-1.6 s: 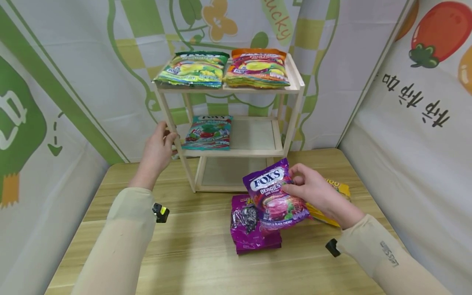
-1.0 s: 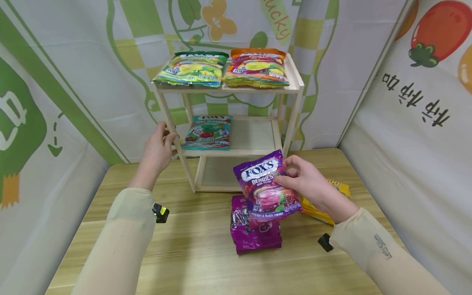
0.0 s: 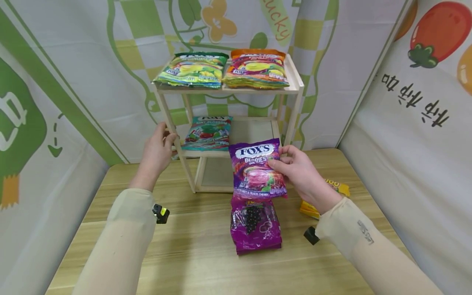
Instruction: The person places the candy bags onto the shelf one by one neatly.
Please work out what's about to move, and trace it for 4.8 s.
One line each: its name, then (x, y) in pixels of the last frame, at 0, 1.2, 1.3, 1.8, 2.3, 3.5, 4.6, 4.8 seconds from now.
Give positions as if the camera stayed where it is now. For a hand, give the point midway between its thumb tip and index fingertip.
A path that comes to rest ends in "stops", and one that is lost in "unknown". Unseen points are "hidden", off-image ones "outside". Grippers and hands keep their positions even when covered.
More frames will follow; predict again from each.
purple Fox's berries candy bag: (258, 170) (254, 165) (254, 164) (252, 160) (251, 156) (250, 153) stops
right hand: (265, 157) (264, 152) (265, 151) (266, 150) (267, 148) (250, 162) (245, 163) (244, 165)

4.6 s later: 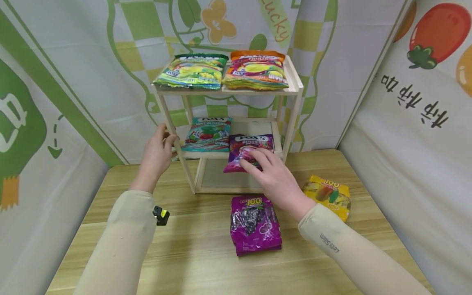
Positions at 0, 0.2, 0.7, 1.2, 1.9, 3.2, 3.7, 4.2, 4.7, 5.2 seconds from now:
purple Fox's berries candy bag: (250, 153) (250, 153) (249, 153) (249, 151) (250, 147) (251, 139) stops
right hand: (244, 164) (244, 166) (244, 165) (244, 164) (245, 162) (247, 152) (247, 150) (247, 149) (244, 148) (243, 149)

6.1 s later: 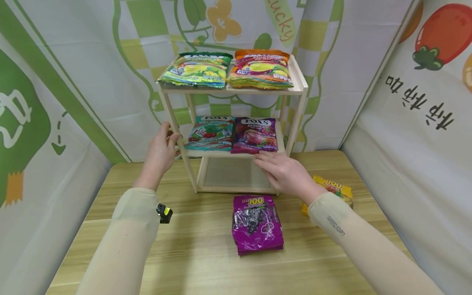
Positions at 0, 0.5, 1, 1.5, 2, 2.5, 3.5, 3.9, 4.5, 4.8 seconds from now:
right hand: (251, 166) (252, 179) (259, 187) (266, 200) (263, 210) (260, 218) (260, 216) stops

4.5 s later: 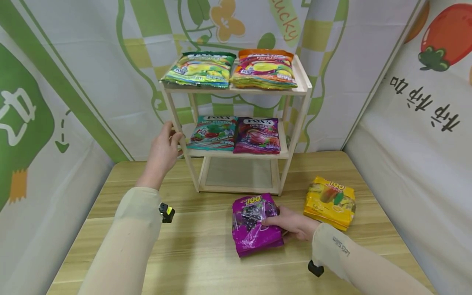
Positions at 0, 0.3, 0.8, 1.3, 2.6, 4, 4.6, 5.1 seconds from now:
magenta Lot 100 blackcurrant candy bag: (257, 224) (257, 225) (256, 224) (256, 224) (254, 217) (250, 207) (249, 203) (245, 197)
right hand: (261, 215) (261, 214) (259, 212) (259, 210) (257, 203) (251, 195) (250, 191) (248, 186)

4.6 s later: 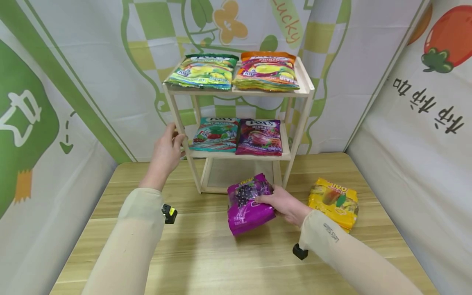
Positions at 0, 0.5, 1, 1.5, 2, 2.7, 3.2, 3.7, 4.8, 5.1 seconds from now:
magenta Lot 100 blackcurrant candy bag: (251, 204) (247, 198) (247, 195) (245, 191) (239, 187) (235, 185) (232, 183) (230, 181) (225, 178) (225, 177)
right hand: (252, 192) (250, 188) (250, 185) (251, 180) (246, 180) (244, 180) (242, 180) (241, 184) (233, 184) (235, 184)

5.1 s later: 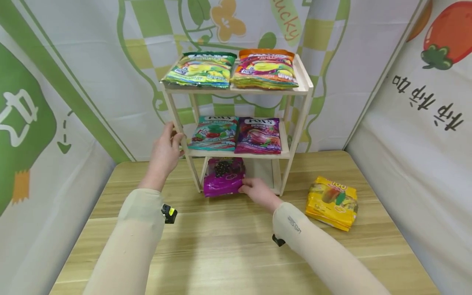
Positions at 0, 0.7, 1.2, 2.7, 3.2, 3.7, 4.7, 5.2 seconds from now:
yellow Lot 100 mango candy bag: (332, 202) (332, 202) (332, 202) (331, 203) (331, 203) (328, 201) (323, 201) (320, 204)
right hand: (234, 183) (257, 190) (286, 190) (335, 196) (333, 200) (334, 195) (324, 191) (321, 192)

